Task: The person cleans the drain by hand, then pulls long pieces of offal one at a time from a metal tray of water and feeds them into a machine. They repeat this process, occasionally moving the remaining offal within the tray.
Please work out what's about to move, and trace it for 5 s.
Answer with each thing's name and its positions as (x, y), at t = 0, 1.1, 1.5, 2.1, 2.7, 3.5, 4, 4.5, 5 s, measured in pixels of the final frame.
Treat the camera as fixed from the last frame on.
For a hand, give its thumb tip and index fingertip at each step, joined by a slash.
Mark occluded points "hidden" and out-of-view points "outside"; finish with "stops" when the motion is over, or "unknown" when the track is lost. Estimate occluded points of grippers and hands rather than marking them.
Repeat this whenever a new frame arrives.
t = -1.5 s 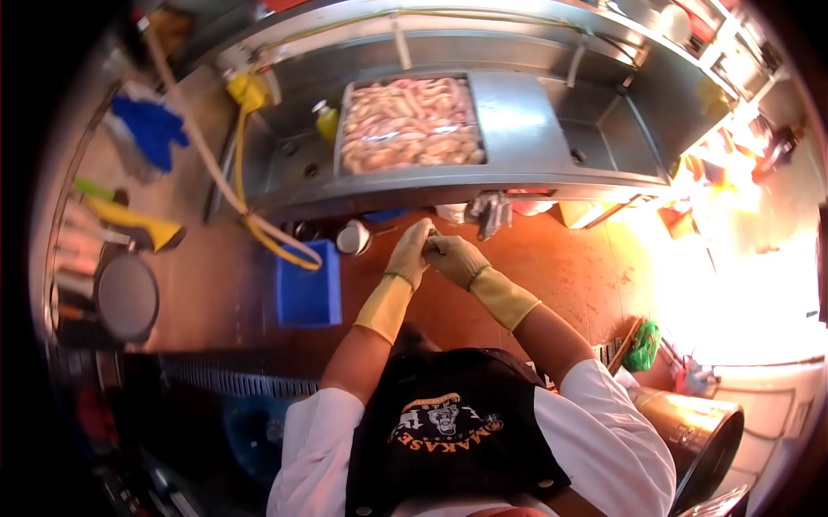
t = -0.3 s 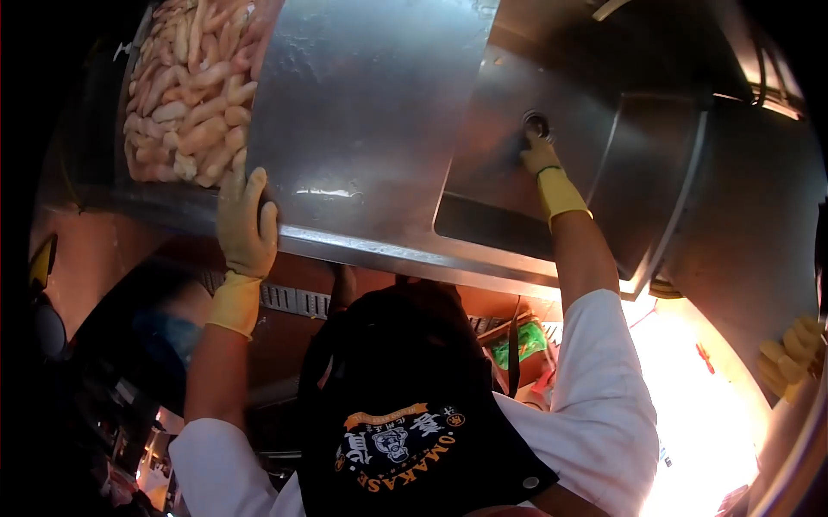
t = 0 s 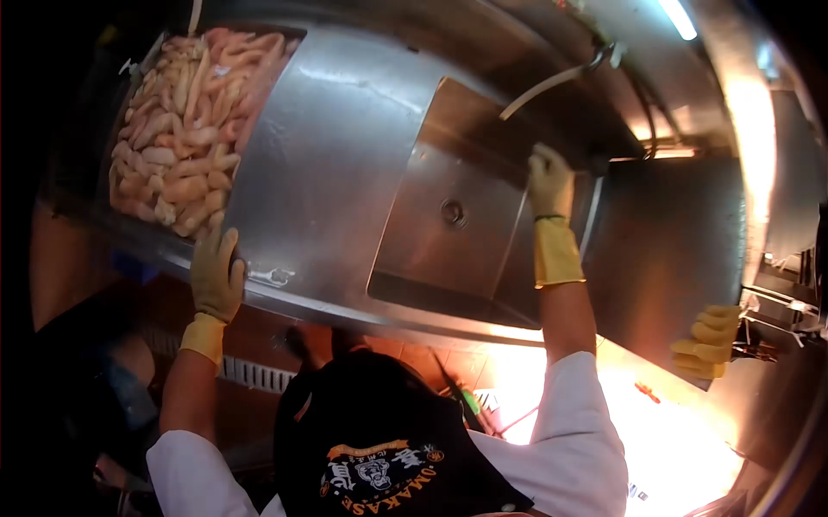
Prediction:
long pale intestine: hidden hidden hidden (171, 194) (145, 194) (188, 197) (322, 199) (274, 194) (259, 183)
left hand: (234, 259)/(230, 229) (232, 260)/(225, 232) (218, 263)/(214, 237) (127, 216)/(125, 222) (125, 215)/(123, 219) (250, 190)/(252, 178) (242, 168)/(238, 161) (232, 169)/(230, 155) (203, 158)/(203, 148)
right hand: (533, 157)/(534, 150) (612, 67)/(625, 70) (319, 126)/(339, 107) (182, 192)/(191, 181) (157, 202)/(170, 184) (232, 201)/(249, 204) (431, 216)/(443, 221) (320, 192)/(322, 167) (400, 184)/(402, 183)

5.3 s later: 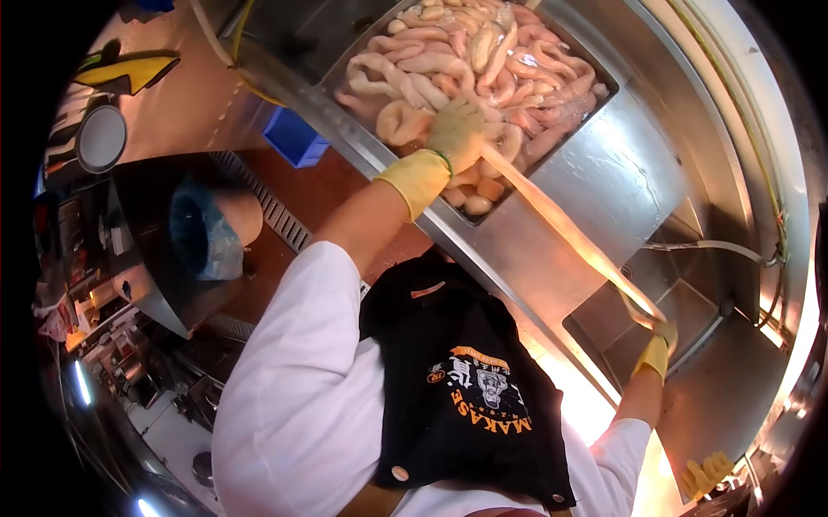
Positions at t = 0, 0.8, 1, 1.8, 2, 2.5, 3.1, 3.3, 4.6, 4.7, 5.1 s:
long pale intestine: (556, 217) (564, 220) (573, 231) (632, 283) (628, 282) (620, 281) (620, 281) (620, 281) hidden hidden hidden
long pale intestine: hidden hidden hidden hidden hidden (396, 94) (551, 200) (565, 217) (540, 205) (522, 189) (537, 201)
left hand: (483, 137)/(480, 134) (501, 172)/(506, 161) (488, 156)/(489, 150) (418, 131)/(411, 126) (388, 125)/(386, 128) (383, 120)/(380, 109) (460, 133)/(458, 122) (470, 136)/(465, 123) (473, 166)/(473, 149) (509, 168)/(506, 154) (484, 164)/(501, 140)
right hand: (658, 310)/(664, 314) (627, 288)/(628, 281) (659, 319)/(661, 313) (642, 271)/(649, 266) (594, 206)/(597, 184) (405, 122)/(414, 117) (654, 295)/(653, 297) (661, 319)/(660, 323) (631, 248)/(644, 244) (551, 201)/(565, 181) (588, 243)/(586, 241)

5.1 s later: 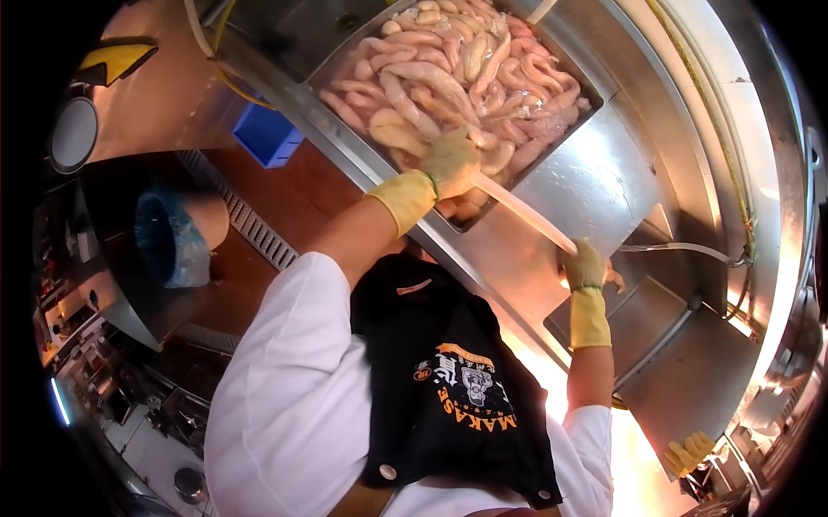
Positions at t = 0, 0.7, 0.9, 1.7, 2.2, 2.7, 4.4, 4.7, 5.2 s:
long pale intestine: (521, 208) (533, 223) (495, 196) (522, 223) (512, 201) (578, 308) (578, 308) hidden hidden
long pale intestine: hidden hidden hidden hidden hidden hidden hidden (433, 108) (460, 169)
left hand: (474, 173)/(492, 150) (448, 146)/(449, 140) (489, 187)/(501, 163) (441, 150)/(434, 147) (431, 152)/(428, 144) (374, 124)/(374, 120) (404, 136)/(401, 133) (390, 132)/(384, 134) (455, 152)/(460, 136)
right hand: (569, 248)/(566, 246) (623, 296)/(634, 287) (491, 201)/(493, 187) (602, 268)/(614, 258) (578, 253)/(577, 242) (605, 234)/(606, 230) (590, 220)/(599, 217) (430, 102)/(435, 99) (460, 181)/(470, 171)

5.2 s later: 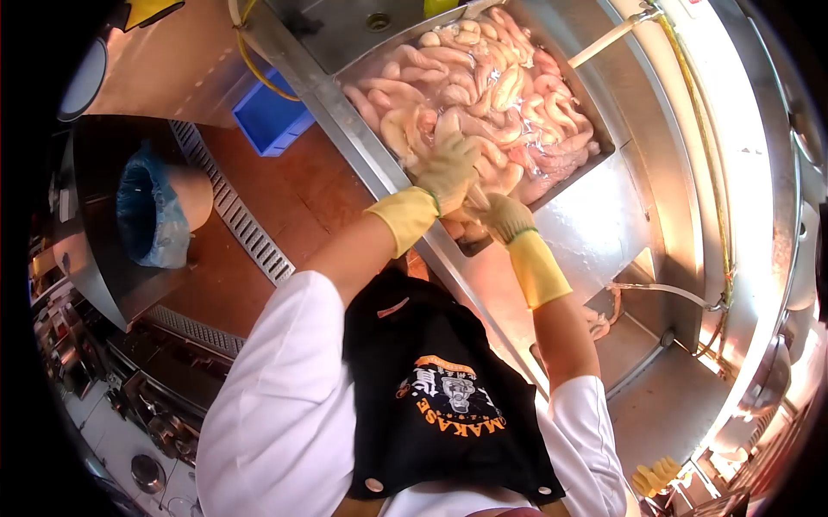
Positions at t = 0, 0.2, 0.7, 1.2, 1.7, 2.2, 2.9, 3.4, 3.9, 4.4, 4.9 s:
long pale intestine: (476, 194) (502, 192) (529, 234) (514, 234) (545, 243) (538, 265) (531, 255) (528, 241) (534, 256) (519, 234) (543, 264)
left hand: (476, 177)/(484, 163) (500, 203)/(516, 186) (515, 199)/(516, 189) (505, 212)/(504, 199) (527, 208)/(531, 193) (489, 184)/(487, 180) (471, 174)/(466, 170) (528, 233)/(532, 208) (463, 166)/(461, 161) (511, 226)/(519, 200) (484, 188)/(484, 182)
right hand: (473, 206)/(483, 197) (496, 219)/(500, 213) (539, 248)/(543, 253) (600, 296)/(610, 283) (567, 264)/(566, 259) (608, 342)/(609, 342) (600, 348)/(605, 347) (516, 240)/(518, 221) (612, 347)/(614, 351) (531, 251)/(531, 248) (618, 340)/(618, 339)

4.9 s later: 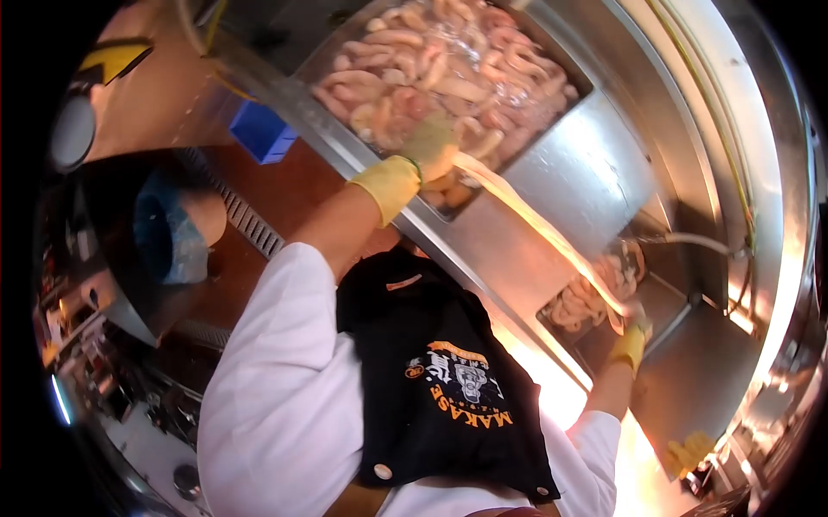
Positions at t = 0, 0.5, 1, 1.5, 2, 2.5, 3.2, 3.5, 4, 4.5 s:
long pale intestine: (537, 222) (504, 191) (576, 295) hidden hidden hidden hidden hidden hidden hidden
long pale intestine: hidden hidden hidden (449, 46) (462, 139) (534, 222) (508, 199) (530, 220) (514, 204) (537, 228)
left hand: (453, 150)/(452, 144) (471, 168)/(489, 146) (364, 109)/(360, 108) (346, 102)/(338, 108) (415, 136)/(416, 116) (484, 173)/(484, 171) (493, 190)/(499, 173) (449, 160)/(445, 153) (489, 179)/(489, 158) (484, 167)/(492, 149)
right hand: (638, 300)/(638, 300) (528, 210)/(531, 207) (597, 201)/(600, 189) (434, 67)/(437, 57) (456, 160)/(465, 159) (583, 268)/(588, 267) (520, 205)/(522, 197) (615, 289)/(618, 284) (548, 230)/(556, 201) (591, 279)/(594, 277)

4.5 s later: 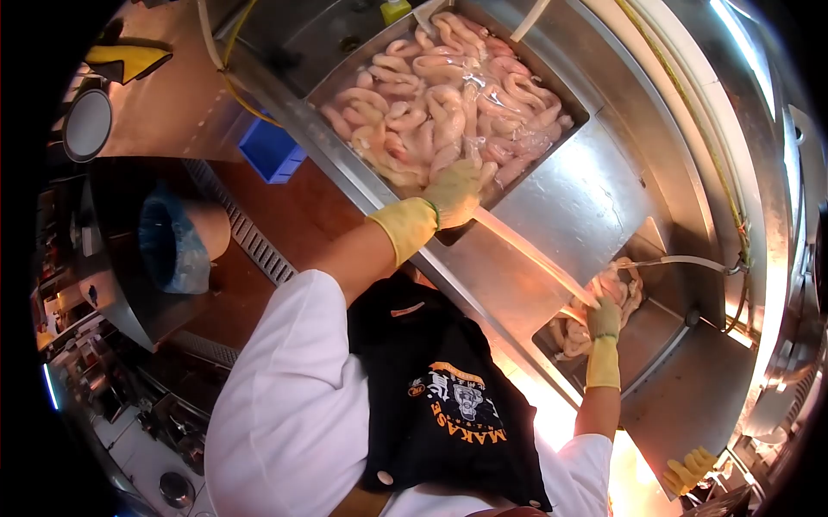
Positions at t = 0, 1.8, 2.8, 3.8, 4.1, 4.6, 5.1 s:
long pale intestine: (533, 253) (524, 242) (542, 260) (540, 259) (606, 327) (599, 268) hidden
long pale intestine: hidden hidden hidden hidden hidden (461, 120) (443, 97)
left hand: (481, 193)/(489, 176) (463, 190)/(461, 182) (470, 197)/(471, 188) (482, 195)/(489, 182) (473, 200)/(469, 196) (394, 154)/(387, 152) (364, 129)/(358, 129)
right hand: (586, 304)/(590, 301) (591, 311)/(598, 297) (605, 335)/(612, 331) (576, 310)/(580, 303) (621, 356)/(628, 346) (489, 137)/(487, 125) (429, 115)/(436, 117)

